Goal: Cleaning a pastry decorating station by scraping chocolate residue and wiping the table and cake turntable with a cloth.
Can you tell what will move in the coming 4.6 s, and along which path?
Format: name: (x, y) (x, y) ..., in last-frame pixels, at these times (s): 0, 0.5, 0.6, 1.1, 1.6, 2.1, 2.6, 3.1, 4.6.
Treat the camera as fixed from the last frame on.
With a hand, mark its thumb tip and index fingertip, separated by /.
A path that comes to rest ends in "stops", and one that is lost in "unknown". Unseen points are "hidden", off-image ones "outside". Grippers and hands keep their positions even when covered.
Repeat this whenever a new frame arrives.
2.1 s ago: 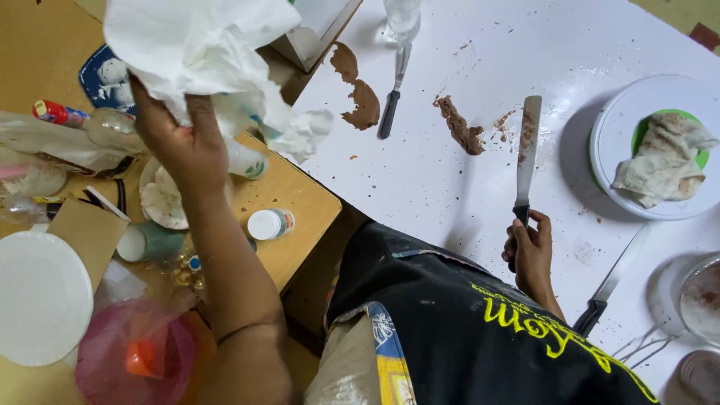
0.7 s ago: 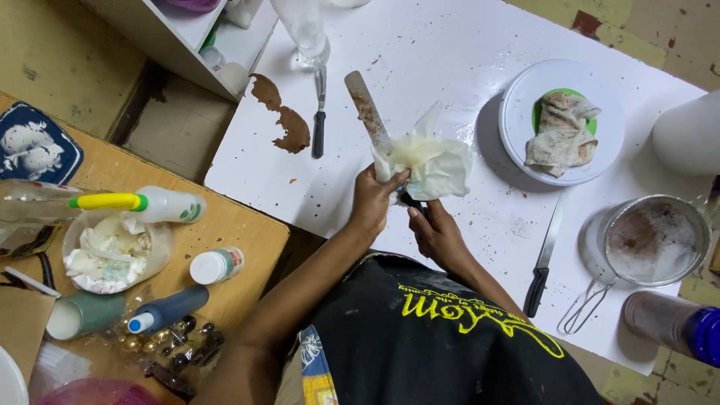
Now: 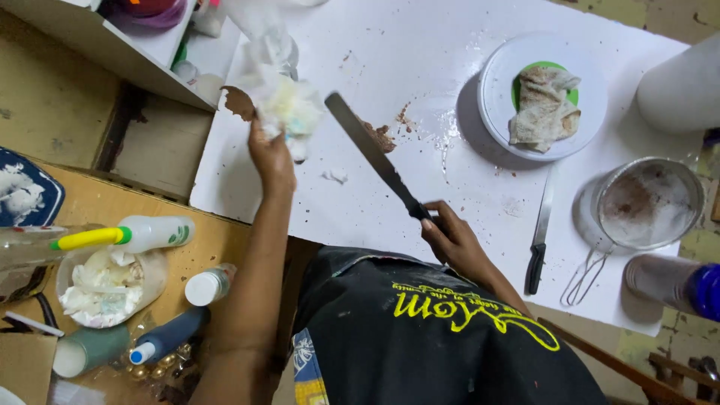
long straight icing spatula with black handle: (386, 169) (399, 155) (393, 160) (377, 203) (397, 152) (401, 185) (263, 157) (277, 148) (313, 135)
crumpled white paper towel: (281, 99) (435, 152) (437, 165) (229, 68) (448, 174) (442, 206) (530, 262) (557, 229) (554, 228)
serrated knife with black handle: (541, 231) (541, 231) (541, 231) (541, 231) (541, 231) (541, 231) (546, 229) (587, 250) (587, 250)
left hand: (288, 121)/(263, 107) (404, 192)/(412, 167) (414, 198)/(418, 174) (237, 86)/(227, 57) (410, 182)/(423, 182) (398, 220)/(407, 190) (256, 201)/(251, 182) (275, 194)/(267, 169) (435, 162)/(434, 159)
right hand: (425, 223)/(416, 212) (431, 210)/(416, 212) (434, 212)/(422, 227) (441, 241)/(430, 258) (420, 208)/(416, 192) (458, 211)/(454, 193) (533, 272)/(550, 258) (548, 235)/(569, 216) (542, 232)/(566, 225)

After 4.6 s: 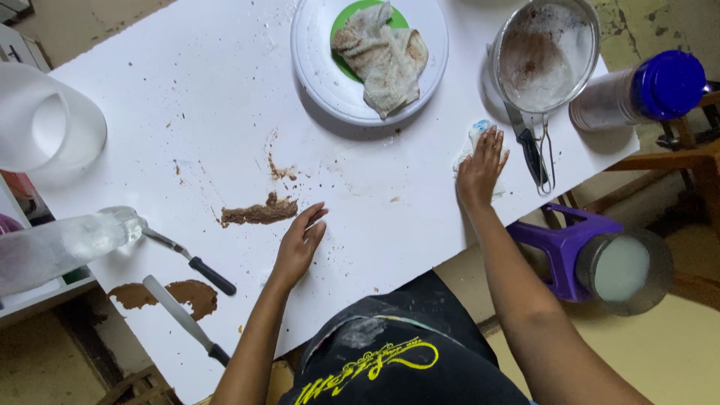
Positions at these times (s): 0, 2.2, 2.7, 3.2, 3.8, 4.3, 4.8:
crumpled white paper towel: (475, 144) (302, 95) outside (172, 191) (316, 204) (411, 36) (378, 43)
white and green cake turntable: (369, 47) hidden hidden hidden (195, 243) (238, 102) (262, 30)
stained white cloth: (380, 58) hidden hidden hidden (206, 271) (243, 114) (272, 41)
lump of chocolate frosting: (259, 211) (259, 211) (259, 211) (259, 211) (324, 217) stops
right hand: (468, 156)/(482, 134) (314, 103)/(298, 80) outside (190, 186)/(170, 201) (324, 188)/(308, 200) (422, 37)/(410, 6) (382, 61)/(372, 47)

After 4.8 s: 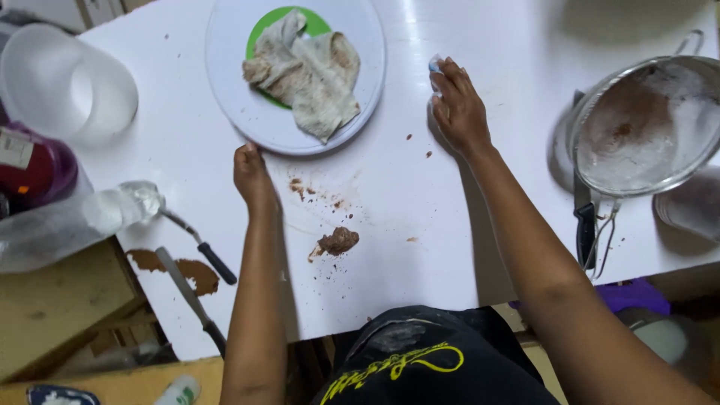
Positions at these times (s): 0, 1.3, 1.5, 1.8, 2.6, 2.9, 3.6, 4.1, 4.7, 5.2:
crumpled white paper towel: (438, 74) (357, 210) (309, 237) (306, 251) (286, 268) (286, 268) (292, 254) (289, 268) (284, 289) outside
white and green cake turntable: (295, 62) (284, 155) stops
stained white cloth: (306, 74) (303, 144) stops
lump of chocolate frosting: (338, 241) (338, 241) (322, 255) (316, 263) (302, 276) (304, 276) (310, 266) (306, 281) (305, 290) hidden
clear plastic tub of used tissues: hidden outside outside outside outside outside outside outside (356, 341) (349, 362)
left hand: (247, 149)/(257, 149) (290, 280)/(292, 271) (293, 299)/(291, 280) (280, 335)/(280, 318) outside outside outside outside (357, 374)/(342, 369) (349, 402)/(334, 389)
right hand: (436, 98)/(430, 76) (365, 219)/(350, 209) (326, 245)/(309, 236) (312, 256)/(301, 246) (287, 287)/(282, 260) (293, 281)/(284, 260) (314, 259)/(297, 250) (294, 280)/(284, 264) (295, 306)/(292, 303) outside

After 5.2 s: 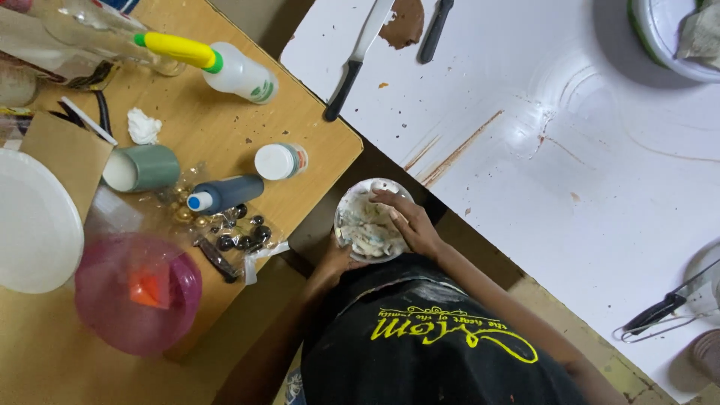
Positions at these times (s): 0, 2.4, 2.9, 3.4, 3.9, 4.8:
stained white cloth: (702, 34) outside outside outside (505, 148) (617, 142)
clear plastic tub of used tissues: (374, 220) (194, 102) (206, 113) stops
left hand: (351, 243)/(338, 225) (220, 98)/(216, 73) (609, 97)/(613, 62) (592, 84)/(644, 71) (417, 179)/(421, 169) (586, 149)/(605, 104)
right hand: (392, 214)/(373, 200) (679, 64)/outside outside outside (492, 209)/(485, 202) (565, 164)/(597, 136)

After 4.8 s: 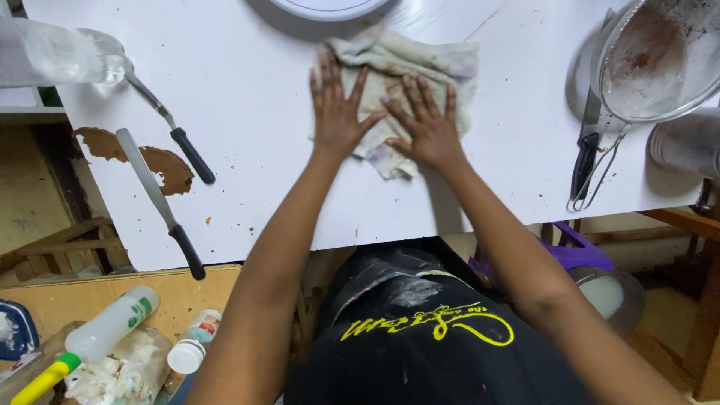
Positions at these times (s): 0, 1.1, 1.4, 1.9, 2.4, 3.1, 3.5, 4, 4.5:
white and green cake turntable: (328, 6) (328, 6) (328, 6) (328, 6) (328, 6) (328, 6) (328, 6) (328, 6) outside
stained white cloth: (399, 96) (303, 196) (370, 198) (433, 193) (449, 172) (440, 219) (541, 174) (513, 159) (538, 45)
left hand: (389, 116)/(367, 68) (291, 257)/(274, 212) (354, 249)/(365, 210) (395, 236)/(409, 225) (401, 201)/(416, 176) (315, 180)/(323, 195) (325, 195)/(322, 201) (338, 106)/(346, 109) outside
right hand: (384, 144)/(385, 100) (328, 253)/(296, 227) (395, 255)/(379, 223) (456, 235)/(445, 221) (472, 175)/(493, 179) (417, 214)/(402, 199) (529, 175)/(556, 147) (522, 127)/(558, 112) (535, 10)/outside

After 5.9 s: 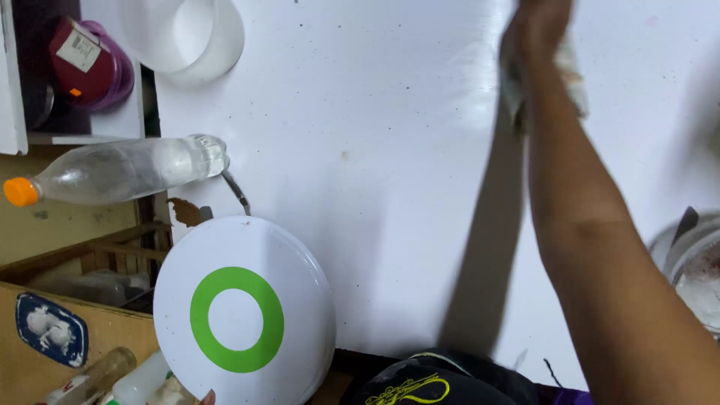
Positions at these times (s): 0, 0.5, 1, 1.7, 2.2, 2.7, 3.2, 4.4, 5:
white and green cake turntable: hidden hidden (174, 367) (274, 338) outside outside outside outside outside
stained white cloth: (549, 79) (408, 330) (471, 210) (545, 392) outside outside outside outside outside
right hand: (528, 10)/outside (357, 370)/(340, 354) (463, 188)/(473, 166) (521, 393)/(521, 373) outside outside outside outside outside

